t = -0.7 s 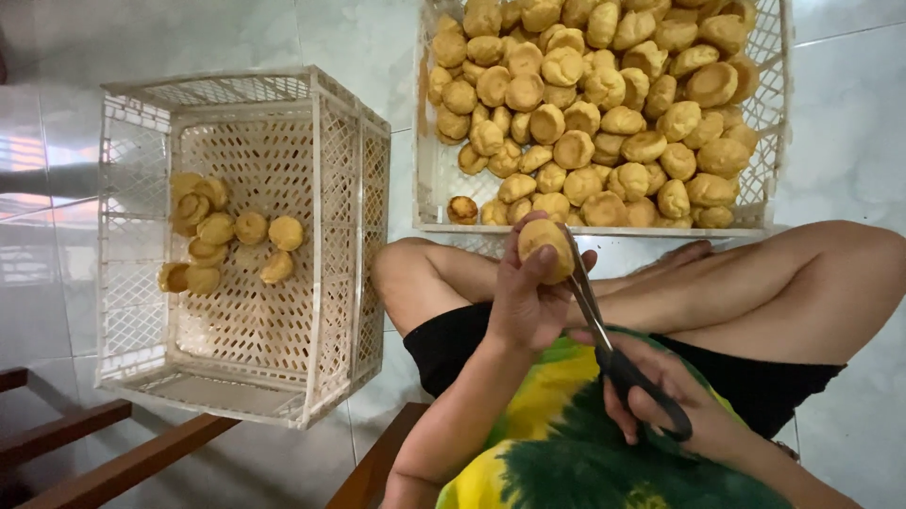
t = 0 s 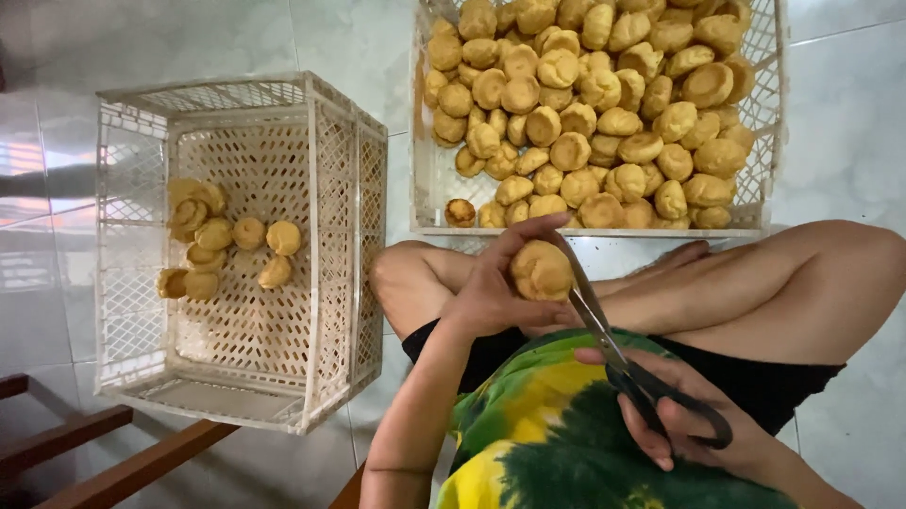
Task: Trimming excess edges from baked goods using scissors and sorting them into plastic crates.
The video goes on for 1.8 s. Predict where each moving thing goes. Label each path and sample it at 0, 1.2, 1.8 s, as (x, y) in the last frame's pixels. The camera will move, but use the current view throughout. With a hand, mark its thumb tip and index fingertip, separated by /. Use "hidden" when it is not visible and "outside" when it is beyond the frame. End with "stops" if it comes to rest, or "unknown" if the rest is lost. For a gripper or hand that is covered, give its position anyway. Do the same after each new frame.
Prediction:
black-handled scissors: (620, 365) (625, 347) (624, 363)
round golden pastry puff: (542, 270) (205, 149) (205, 149)
round golden pastry puff: (459, 212) (524, 191) (531, 216)
left hand: (563, 316)/(561, 225) (493, 206)/(516, 157) (527, 209)/(525, 176)
right hand: (667, 398)/(581, 353) (649, 372)/(591, 329) (641, 405)/(587, 338)

